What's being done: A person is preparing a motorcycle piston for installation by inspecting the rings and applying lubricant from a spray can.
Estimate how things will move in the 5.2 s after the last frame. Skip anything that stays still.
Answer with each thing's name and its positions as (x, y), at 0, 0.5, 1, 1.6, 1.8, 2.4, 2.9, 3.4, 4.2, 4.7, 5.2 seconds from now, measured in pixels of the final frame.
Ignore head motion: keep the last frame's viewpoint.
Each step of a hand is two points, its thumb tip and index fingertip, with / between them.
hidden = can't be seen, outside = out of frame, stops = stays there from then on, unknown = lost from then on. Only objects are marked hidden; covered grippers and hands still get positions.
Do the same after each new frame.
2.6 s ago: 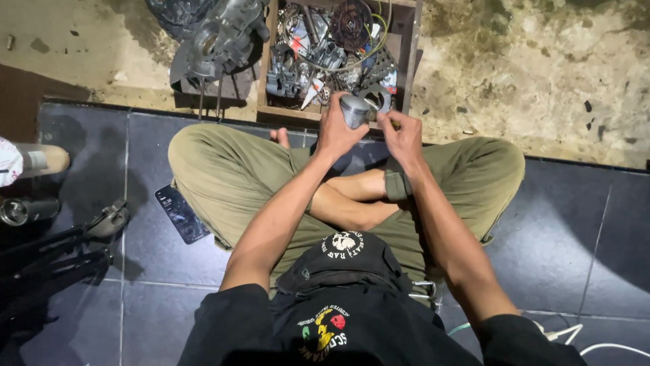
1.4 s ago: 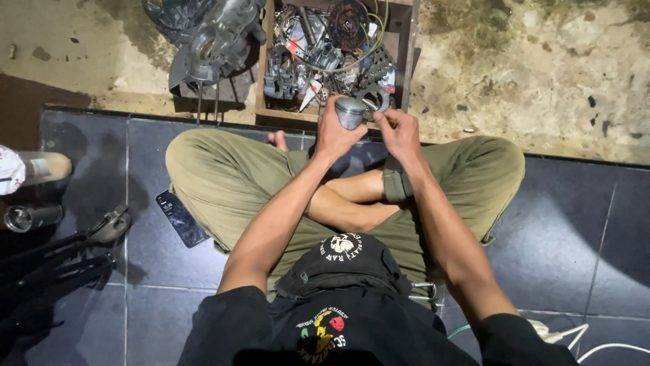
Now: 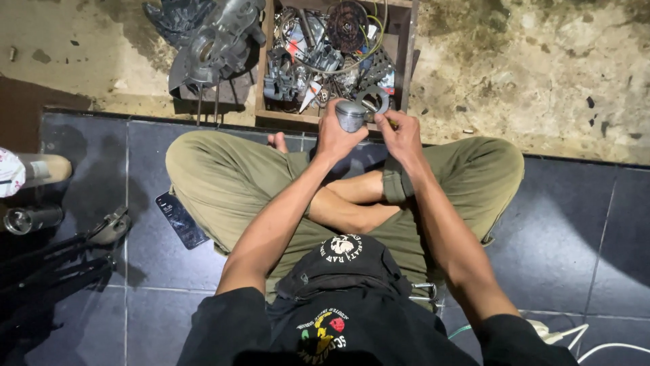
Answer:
left hand: (365, 127)/(346, 100) (365, 128)/(347, 102) (366, 127)/(347, 101) (367, 127)/(348, 102) (367, 129)/(348, 102) (367, 128)/(348, 101) (366, 129)/(349, 102) (366, 126)/(347, 102) (371, 123)/(361, 121) (371, 127)/(356, 118) (366, 122)/(351, 112)

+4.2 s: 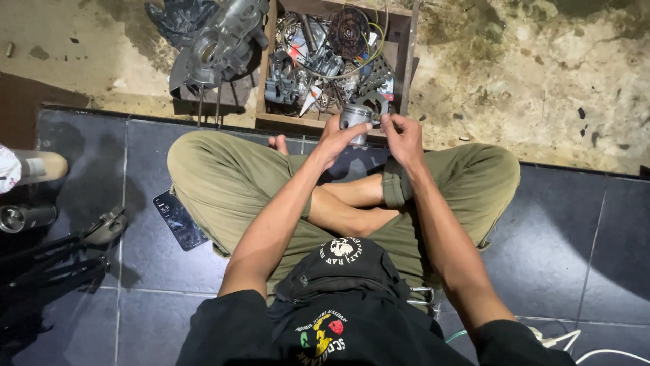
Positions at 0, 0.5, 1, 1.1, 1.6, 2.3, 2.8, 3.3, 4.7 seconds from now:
left hand: (374, 126)/(364, 124) (373, 130)/(359, 121) (369, 125)/(354, 115) stops

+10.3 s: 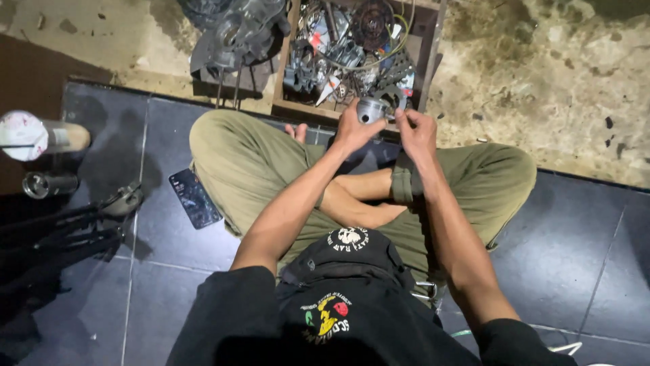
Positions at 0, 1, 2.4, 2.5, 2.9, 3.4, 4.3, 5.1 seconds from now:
right hand: (399, 110)/(399, 128) (401, 112)/(399, 129) (399, 113)/(398, 130) (399, 114)/(398, 129) (399, 112)/(395, 127) (396, 114)/(394, 124) (396, 112)/(394, 123) (388, 120)/(392, 116)

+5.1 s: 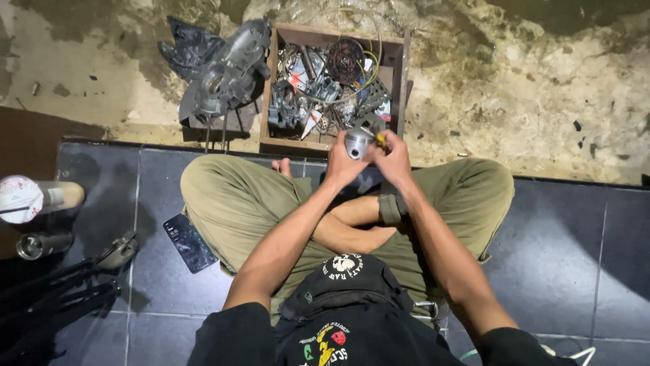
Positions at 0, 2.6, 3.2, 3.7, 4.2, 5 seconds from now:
silver metal piston: (357, 144) (366, 144) (365, 143) (366, 144) (373, 122) (370, 116)
small yellow-handled tool: (381, 140) (385, 137) (384, 135) (387, 137) (398, 117) (391, 98)
right hand: (369, 145)/(373, 141) (358, 149)/(371, 131) (355, 147)/(368, 129) (363, 146)/(372, 128) (362, 126)/(381, 105) (368, 131)/(377, 88)

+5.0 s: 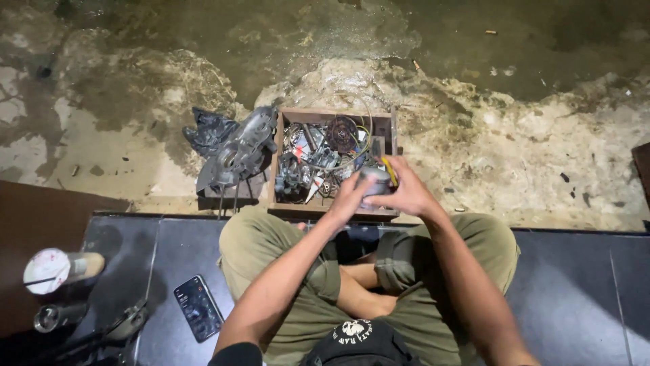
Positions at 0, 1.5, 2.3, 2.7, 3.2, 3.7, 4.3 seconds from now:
silver metal piston: (373, 187) (362, 179) stops
small yellow-handled tool: (390, 171) (395, 182) stops
left hand: (375, 175)/(371, 171) (375, 189)/(364, 176) stops
right hand: (371, 201)/(377, 163) (386, 175)/(383, 180) stops

